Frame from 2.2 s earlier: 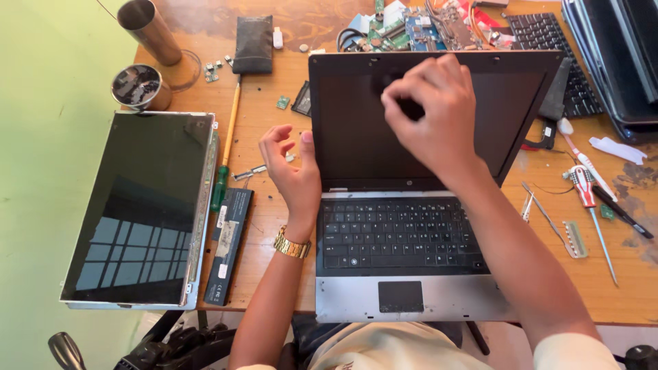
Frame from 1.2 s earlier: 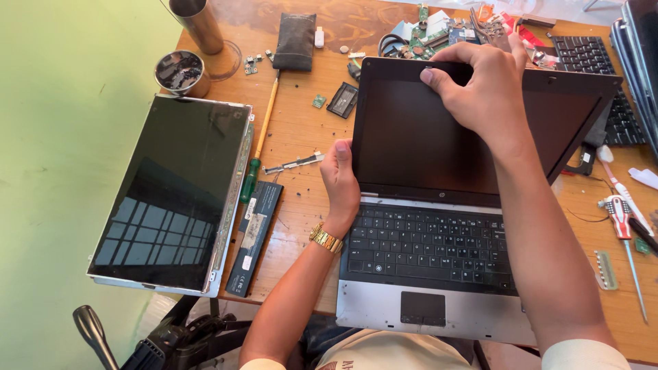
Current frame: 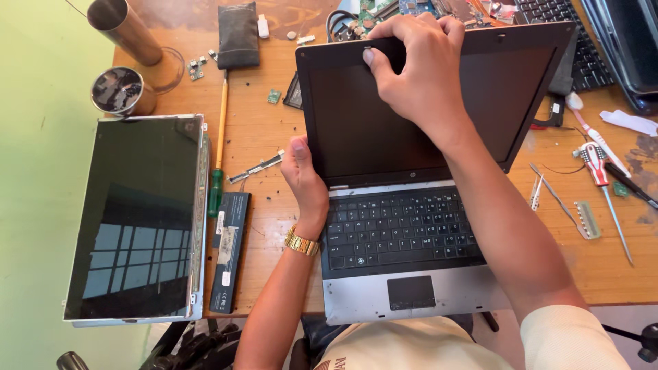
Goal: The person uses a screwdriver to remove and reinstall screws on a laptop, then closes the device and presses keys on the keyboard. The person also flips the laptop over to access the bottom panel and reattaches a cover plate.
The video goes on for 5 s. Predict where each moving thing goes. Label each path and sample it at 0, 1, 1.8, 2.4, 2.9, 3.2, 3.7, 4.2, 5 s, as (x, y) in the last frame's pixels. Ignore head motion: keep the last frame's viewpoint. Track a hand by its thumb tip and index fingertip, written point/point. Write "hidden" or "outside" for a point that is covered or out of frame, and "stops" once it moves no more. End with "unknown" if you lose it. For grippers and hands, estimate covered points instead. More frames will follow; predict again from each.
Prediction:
black laptop battery: (229, 251) (229, 251) (229, 251) (229, 251) (229, 251) (234, 236) (194, 237) (220, 238) (240, 237)
left hand: (297, 141)/(321, 139) (301, 139)/(323, 144) (302, 139)/(321, 149) (304, 139)/(316, 138) (234, 214)/(222, 216) (257, 245)/(216, 238) (205, 256)/(193, 246) (234, 252)/(209, 248) (253, 253)/(221, 243)
right hand: (373, 57)/(376, 43) (378, 59)/(378, 45) (377, 60)/(376, 43) (380, 58)/(380, 47) (381, 139)/(400, 94) (388, 229)/(393, 196) (395, 259)/(394, 234) (401, 257)/(401, 236) (449, 250)/(455, 232)

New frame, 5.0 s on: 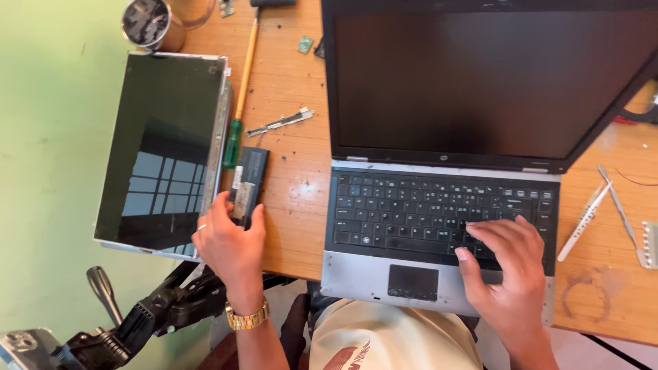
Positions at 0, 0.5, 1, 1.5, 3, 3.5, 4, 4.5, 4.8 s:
silver and black HP laptop: (450, 152) (450, 152) (449, 157) (454, 231) (432, 230) (435, 236) (448, 243) (489, 203) (482, 160)
left hand: (259, 209)/(227, 196) (303, 134)/(281, 113) (295, 59)/(336, 60) (255, 172)/(312, 179) (354, 288)/(365, 281) (338, 281)/(344, 263) (346, 300)/(324, 261) (325, 211)/(314, 170) (338, 163)/(329, 137)
right hand: (461, 248)/(472, 231) (496, 262)/(508, 246) (461, 273)/(485, 238) (572, 323)/(586, 270) (474, 307)/(486, 302) (500, 316)/(533, 296) (548, 322)/(595, 320) (645, 249)/(633, 187) (597, 183)/(600, 167)

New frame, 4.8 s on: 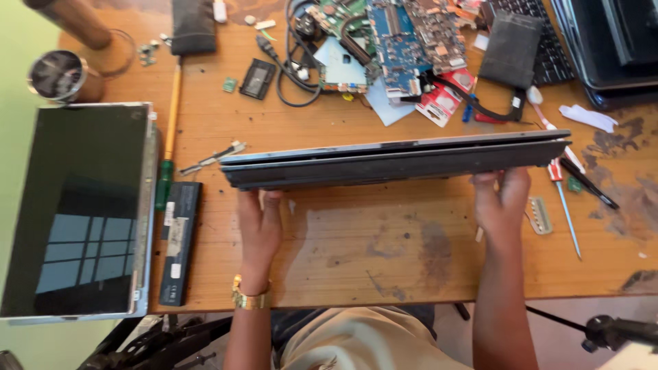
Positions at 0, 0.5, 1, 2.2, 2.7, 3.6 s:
silver and black HP laptop: (396, 161) (367, 208) (366, 215) (343, 214) stops
left hand: (273, 181)/(261, 158) (274, 209)/(267, 211) (284, 196)/(268, 222) outside outside outside
right hand: (483, 168)/(487, 156) (460, 184)/(471, 178) (444, 190)/(470, 191) (417, 231)/(429, 215) (421, 235)/(435, 212) (438, 230)/(450, 209)

